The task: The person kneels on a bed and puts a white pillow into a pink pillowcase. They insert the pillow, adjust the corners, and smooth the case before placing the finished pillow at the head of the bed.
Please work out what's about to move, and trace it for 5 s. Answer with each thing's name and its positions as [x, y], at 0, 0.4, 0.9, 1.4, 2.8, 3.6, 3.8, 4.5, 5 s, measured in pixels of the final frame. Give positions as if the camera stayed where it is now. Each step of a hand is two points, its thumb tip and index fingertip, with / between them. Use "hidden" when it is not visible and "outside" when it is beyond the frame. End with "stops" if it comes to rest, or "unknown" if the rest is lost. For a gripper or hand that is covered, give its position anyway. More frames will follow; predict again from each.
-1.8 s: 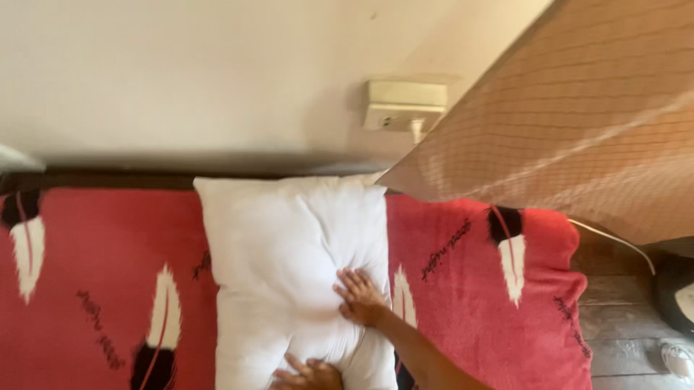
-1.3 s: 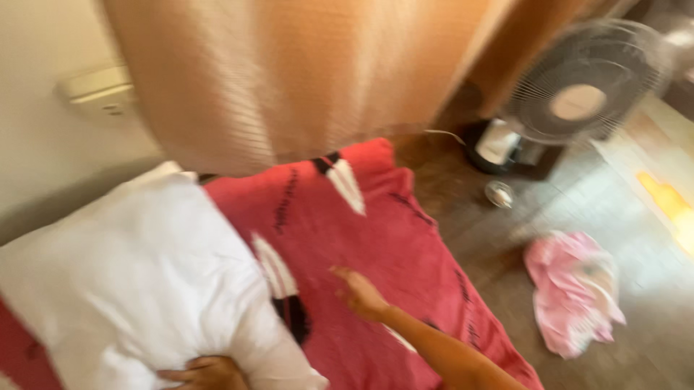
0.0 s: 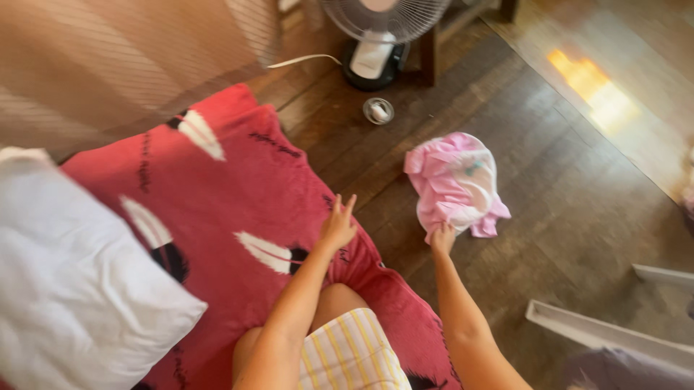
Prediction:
pink pillowcase: [455, 184] [401, 197] outside outside [147, 350] [180, 293] [192, 294] [152, 296] outside
red feather-print blanket: [211, 314] [211, 314] [211, 314] [211, 314] outside outside outside outside outside
left hand: [355, 226]/[353, 194] [317, 234]/[288, 197] [119, 285]/[90, 257] outside [130, 236]/[136, 236] [221, 224]/[230, 232] [215, 224]/[223, 234] [166, 226]/[187, 223] outside
right hand: [438, 219]/[443, 209] [365, 181]/[365, 164] [122, 348]/[78, 341] [119, 324]/[96, 292] [306, 226]/[318, 205] [313, 220]/[316, 203] [351, 221]/[355, 215] [316, 211]/[320, 198] [79, 241]/[92, 235]

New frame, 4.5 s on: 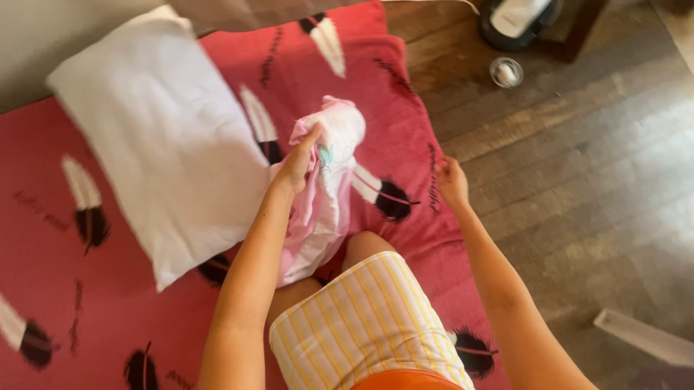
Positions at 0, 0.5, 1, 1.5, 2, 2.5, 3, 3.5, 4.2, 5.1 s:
white pillow: [165, 146] [165, 146] [165, 146] [165, 146] [165, 146] [165, 146] [165, 146] [165, 146] [165, 113] [301, 171]
pink pillowcase: [323, 184] [209, 172] [46, 55] [164, 195] [203, 170] [212, 165] [220, 162] [191, 160] [24, 322] [91, 135]
red feather-print blanket: [211, 276] [183, 260] stops
left hand: [316, 127]/[326, 132] [28, 98]/[57, 100] outside [199, 287]/[211, 263] [240, 250]/[238, 236] [223, 201]/[200, 193] [215, 198]/[209, 195] [134, 250]/[138, 243] outside [22, 108]/[19, 88]
right hand: [434, 166]/[442, 156] [247, 112]/[253, 111] unknown

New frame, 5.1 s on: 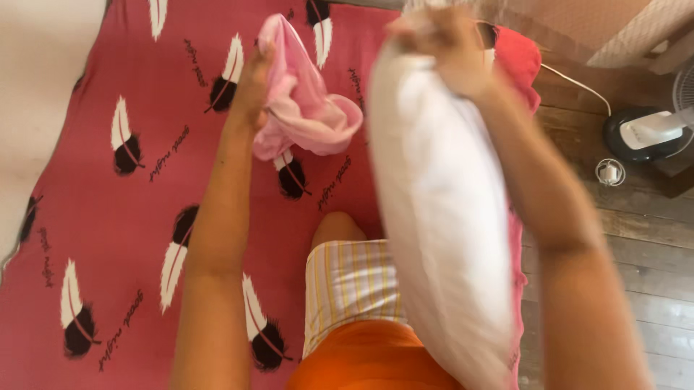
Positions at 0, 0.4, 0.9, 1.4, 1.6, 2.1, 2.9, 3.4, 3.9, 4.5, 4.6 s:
white pillow: [442, 206] [359, 206] [366, 210] [412, 232] [406, 238] [411, 252] [404, 245] [404, 223] [424, 217] [437, 210] [436, 208]
pink pillowcase: [301, 97] [335, 114] [332, 127] [303, 143] [305, 148] [267, 124] [327, 134] [348, 133] [350, 136] [329, 168] [322, 167]
left hand: [284, 59]/[274, 39] [285, 163]/[273, 150] [280, 156]/[276, 152] [299, 162]/[305, 161] [288, 150]/[297, 151] [244, 100]/[239, 89] [353, 173]/[352, 168] [313, 195]/[314, 193] [316, 179]/[323, 176] [381, 189]/[378, 188] [363, 198]/[362, 196]
right hand: [385, 30]/[370, 31] [378, 124]/[378, 114] [482, 189]/[482, 203] [524, 244]/[529, 244] [458, 179]/[456, 176] [337, 187]/[344, 181] [362, 159]/[358, 145] [382, 130]/[386, 116] [356, 232]/[349, 209] [330, 171]/[327, 164] [333, 179]/[330, 173]

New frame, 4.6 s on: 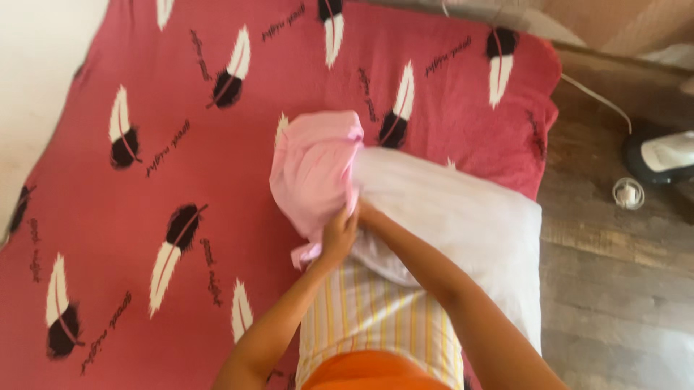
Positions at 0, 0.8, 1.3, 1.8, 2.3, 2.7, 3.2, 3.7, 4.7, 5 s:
white pillow: [439, 227] [413, 238] [414, 229] [416, 229] [409, 230] [416, 222] [417, 222] [416, 222] [342, 241] [345, 247]
pink pillowcase: [317, 173] [313, 152] [319, 150] [336, 159] [332, 157] [322, 163] [323, 165] [330, 166] [318, 125] [310, 138]
left hand: [359, 211]/[358, 208] [341, 167]/[344, 150] [371, 138]/[370, 136] [415, 166]/[414, 163] [312, 219]/[310, 206] [354, 191]/[354, 189] [383, 195]/[380, 186] [323, 237]/[308, 224] [265, 170]/[261, 157] [287, 179]/[282, 167]
right hand: [327, 188]/[324, 181] [374, 157]/[375, 166] [383, 155]/[377, 157] [390, 160]/[388, 161] [404, 174]/[403, 166] [348, 228]/[342, 212] [343, 206]/[336, 191] [415, 213]/[410, 198] [436, 307]/[430, 310] [423, 187]/[423, 183]

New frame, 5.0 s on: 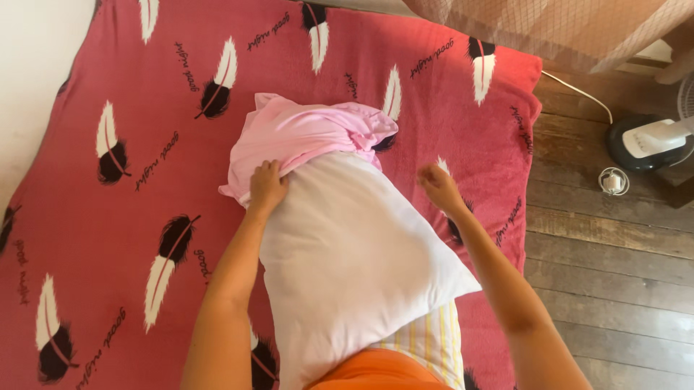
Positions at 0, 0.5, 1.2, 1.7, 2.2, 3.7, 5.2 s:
white pillow: [342, 244] [326, 232] [329, 231] [331, 230] [343, 234] [340, 214] [348, 232]
pink pillowcase: [306, 139] [292, 137] [300, 132] [316, 131] [333, 133] [338, 114] [328, 131]
left hand: [285, 179]/[279, 167] [324, 150]/[324, 144] [348, 155]/[342, 157] [314, 169]/[318, 152] [274, 172]/[277, 161] [301, 119]/[304, 106] [338, 177]/[347, 162]
right hand: [416, 182]/[416, 178] [341, 161]/[349, 153] [342, 156]/[352, 149] [362, 165]/[361, 145] [392, 177]/[391, 161] [313, 164]/[305, 150] [390, 182]/[389, 186]

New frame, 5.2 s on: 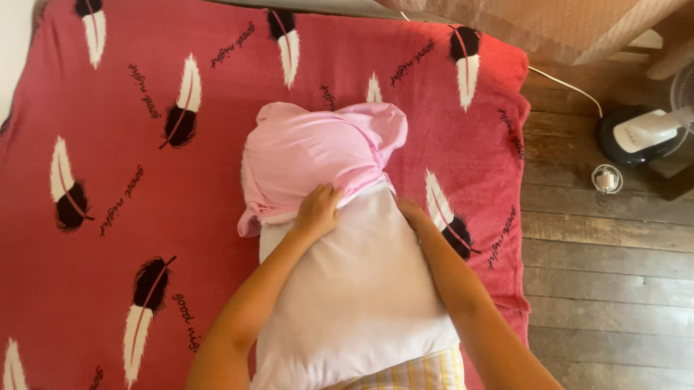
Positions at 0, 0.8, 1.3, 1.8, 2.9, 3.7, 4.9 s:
white pillow: [347, 260] [346, 261] [351, 267] [353, 255] [354, 249] [352, 250] [357, 324]
pink pillowcase: [320, 157] [320, 149] [327, 153] [350, 145] [354, 136] [349, 151] [359, 220]
left hand: [334, 206]/[342, 190] [379, 188]/[384, 174] [365, 194]/[367, 184] [316, 204]/[322, 188] [333, 174]/[340, 161] [328, 217]/[333, 204] [349, 268]/[354, 251]
right hand: [388, 200]/[386, 202] [370, 191]/[367, 181] [369, 193]/[375, 189] [409, 195]/[409, 189] [334, 184]/[329, 165] [333, 175]/[330, 158] [367, 297]/[358, 287]

